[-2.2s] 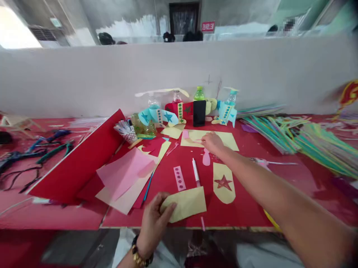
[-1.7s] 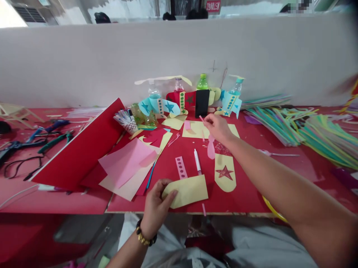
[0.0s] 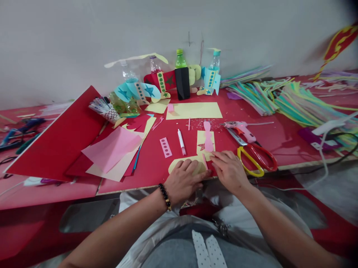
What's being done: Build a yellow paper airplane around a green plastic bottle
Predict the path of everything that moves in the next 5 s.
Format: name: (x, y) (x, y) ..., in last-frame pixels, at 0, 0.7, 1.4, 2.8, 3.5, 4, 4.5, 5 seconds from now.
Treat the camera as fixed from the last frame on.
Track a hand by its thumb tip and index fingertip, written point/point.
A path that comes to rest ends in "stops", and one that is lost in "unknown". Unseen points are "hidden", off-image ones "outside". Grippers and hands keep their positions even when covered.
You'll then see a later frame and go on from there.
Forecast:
yellow paper wing: (189, 163) (189, 162) (192, 163) (195, 165) (194, 164) (201, 169) stops
short pink straw piece: (205, 161) (202, 162) (202, 163) (200, 162) (200, 161) (201, 163) (198, 159) (199, 167)
pink hot glue gun: (239, 129) (239, 129) (243, 126) (238, 154) stops
left hand: (203, 185)/(212, 171) (199, 186)/(207, 172) (199, 185)/(207, 172) (199, 184)/(204, 172) (200, 183)/(204, 170) (205, 179)/(205, 175) (194, 157)/(196, 156) (198, 154)/(198, 156)
right hand: (216, 163)/(208, 158) (245, 143)/(242, 139) (245, 134)/(247, 132) (232, 164)/(234, 166) (231, 163)/(228, 160) stops

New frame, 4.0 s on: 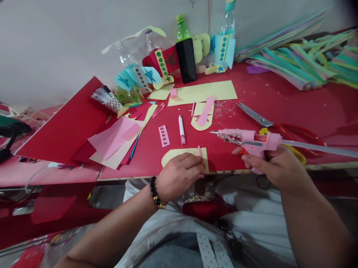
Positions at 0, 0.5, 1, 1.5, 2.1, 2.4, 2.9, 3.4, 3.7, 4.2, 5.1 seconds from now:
short pink straw piece: (200, 154) (192, 147) (200, 159) (196, 160) (199, 158) stops
pink hot glue gun: (252, 141) (252, 141) (251, 141) (248, 144) (248, 151) (244, 149) (239, 148) (240, 149) (239, 149) (238, 152) (242, 163)
left hand: (204, 174)/(205, 169) (185, 145)/(190, 144) (198, 143)/(199, 146) (189, 167)/(199, 165) (195, 167)/(204, 162) stops
right hand: (242, 155)/(238, 152) (241, 155)/(237, 151) (242, 156)/(237, 151) (241, 157)/(240, 152) (243, 164)/(244, 170) (239, 163)/(249, 173) (236, 160)/(244, 169) (237, 163)/(245, 171) (235, 163)/(257, 176) (234, 163)/(244, 172) (240, 176)/(253, 188)

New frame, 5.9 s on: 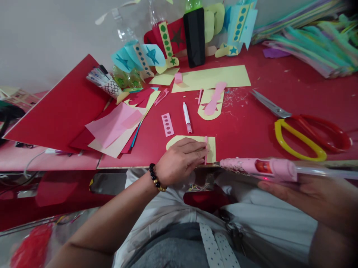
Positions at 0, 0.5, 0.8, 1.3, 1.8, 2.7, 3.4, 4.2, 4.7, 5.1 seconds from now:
short pink straw piece: (206, 150) (206, 150) (209, 149) (210, 149) (213, 148) stops
pink hot glue gun: (264, 168) (281, 148) (293, 135) (292, 135) stops
left hand: (203, 160)/(211, 154) (203, 160)/(212, 153) (209, 165)/(215, 152) (211, 166)/(216, 150) (213, 166)/(218, 151) (214, 165)/(218, 152) (215, 167)/(218, 152) (215, 166)/(218, 152) (215, 166)/(219, 153) (214, 162)/(219, 153)

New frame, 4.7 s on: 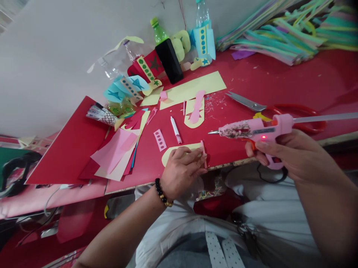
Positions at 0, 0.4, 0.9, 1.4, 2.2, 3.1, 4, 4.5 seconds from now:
yellow paper wing: (183, 152) (184, 152) (184, 152) (187, 152) (189, 151) (195, 155) (173, 162) (135, 139)
short pink straw piece: (204, 154) (203, 154) (203, 154) (203, 154) (203, 153) (204, 155) (194, 158) (158, 138)
left hand: (206, 170)/(208, 157) (205, 167)/(209, 158) (205, 164)/(209, 159) (206, 163)/(208, 158) (208, 163)/(209, 158) (199, 162)/(201, 149) (168, 167)/(174, 164) (135, 141)/(140, 138)

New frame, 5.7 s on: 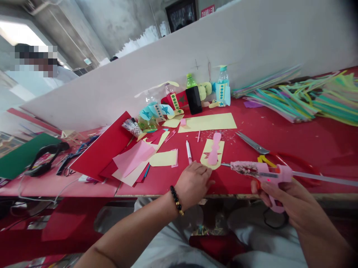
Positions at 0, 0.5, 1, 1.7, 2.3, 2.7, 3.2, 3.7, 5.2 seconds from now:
yellow paper wing with red star: (212, 154) (210, 155) (211, 154) (211, 157) (211, 157) (211, 157) (206, 165) (208, 177) (217, 177)
pink paper propeller: (215, 148) (215, 148) (215, 151) (224, 148) (216, 136) (218, 133) (212, 129) stops
short pink straw piece: (191, 194) (191, 194) (191, 194) (191, 194) (191, 194) (191, 194) hidden hidden (213, 168)
pink hot glue gun: (263, 173) (263, 173) (263, 173) (263, 173) (263, 172) (263, 172) (270, 172) stops
left hand: (213, 183)/(212, 173) (217, 175)/(215, 165) (218, 174)/(217, 170) (206, 156)/(211, 146) (211, 149)/(208, 144) (208, 148)/(208, 143) (201, 169)/(205, 168) (225, 208)/(223, 184) (212, 178)/(217, 177)

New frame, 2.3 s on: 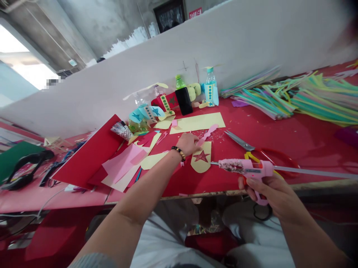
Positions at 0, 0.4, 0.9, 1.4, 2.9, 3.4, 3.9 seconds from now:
yellow paper wing with red star: (201, 157) (201, 157) (195, 165) (199, 177) (207, 176) (205, 174) (202, 175)
pink paper propeller: (206, 136) (208, 133) (202, 129) stops
short pink straw piece: (183, 194) (183, 194) hidden hidden (203, 168) (203, 173) (205, 174)
pink hot glue gun: (248, 168) (248, 168) (254, 167) (255, 167) (253, 167) (258, 163) (248, 168)
left hand: (202, 148)/(199, 144) (199, 148)/(199, 143) (191, 169)/(195, 168) (216, 205)/(213, 182) (202, 178)/(207, 176) (202, 183)/(209, 177) (203, 186)/(211, 180)
right hand: (246, 180)/(244, 186) (246, 180)/(245, 187) (250, 176)/(247, 185) (251, 177)/(248, 183) (250, 176)/(249, 184) (253, 175)/(257, 184) (244, 179)/(262, 193)

